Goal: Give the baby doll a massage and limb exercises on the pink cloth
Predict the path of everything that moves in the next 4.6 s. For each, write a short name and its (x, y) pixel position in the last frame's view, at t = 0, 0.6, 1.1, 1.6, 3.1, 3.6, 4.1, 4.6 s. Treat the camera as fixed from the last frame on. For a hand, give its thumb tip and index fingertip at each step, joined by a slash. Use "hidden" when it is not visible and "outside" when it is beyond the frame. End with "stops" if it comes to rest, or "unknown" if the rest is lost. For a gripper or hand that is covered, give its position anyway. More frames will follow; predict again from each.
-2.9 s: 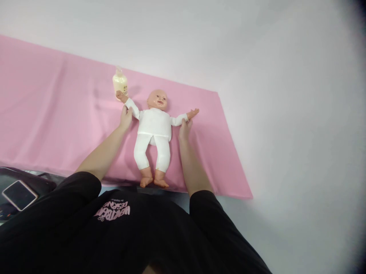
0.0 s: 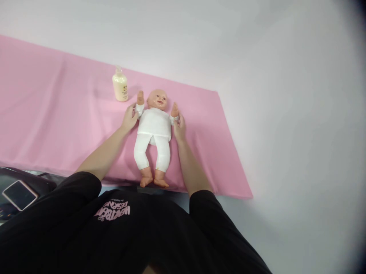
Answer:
left hand: (141, 111)/(138, 104) (134, 106)/(124, 101) unknown
right hand: (173, 118)/(176, 111) (181, 117)/(193, 109) (176, 117)/(191, 107) (173, 121)/(171, 110) (182, 117)/(193, 105) (181, 119)/(195, 111) (176, 119)/(181, 109) (173, 124)/(169, 114)

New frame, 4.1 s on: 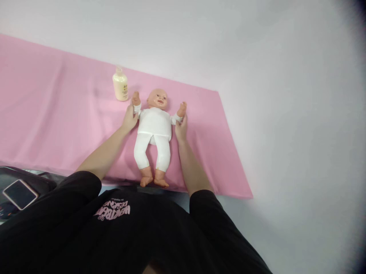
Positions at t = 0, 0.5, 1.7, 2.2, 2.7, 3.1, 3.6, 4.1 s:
left hand: (140, 111)/(138, 100) (138, 118)/(145, 108) (134, 106)/(129, 100) (141, 113)/(142, 106) (140, 118)/(146, 110) (141, 118)/(146, 110) (141, 111)/(139, 103) (134, 109)/(129, 106)
right hand: (176, 118)/(181, 109) (173, 123)/(169, 114) (182, 119)/(197, 109) unknown

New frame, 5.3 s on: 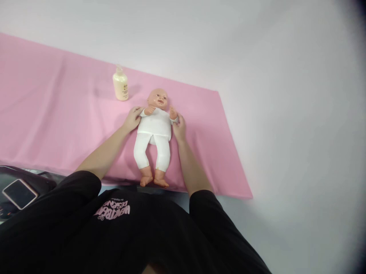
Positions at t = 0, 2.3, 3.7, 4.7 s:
left hand: (140, 117)/(146, 108) (143, 116)/(146, 108) (140, 118)/(146, 107) (132, 107)/(129, 101)

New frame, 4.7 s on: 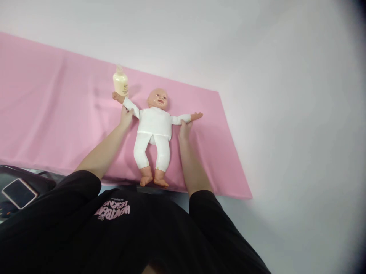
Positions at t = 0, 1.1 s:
left hand: (132, 107)/(129, 101) (140, 111)/(139, 105)

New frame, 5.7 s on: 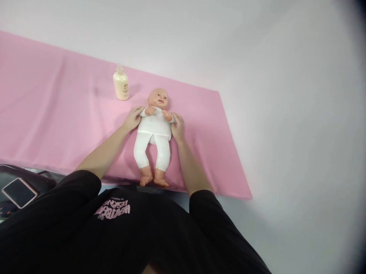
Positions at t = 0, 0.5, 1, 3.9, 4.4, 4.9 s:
left hand: (141, 117)/(147, 109) (140, 109)/(135, 106) (140, 110)/(138, 106) (143, 111)/(140, 103) stops

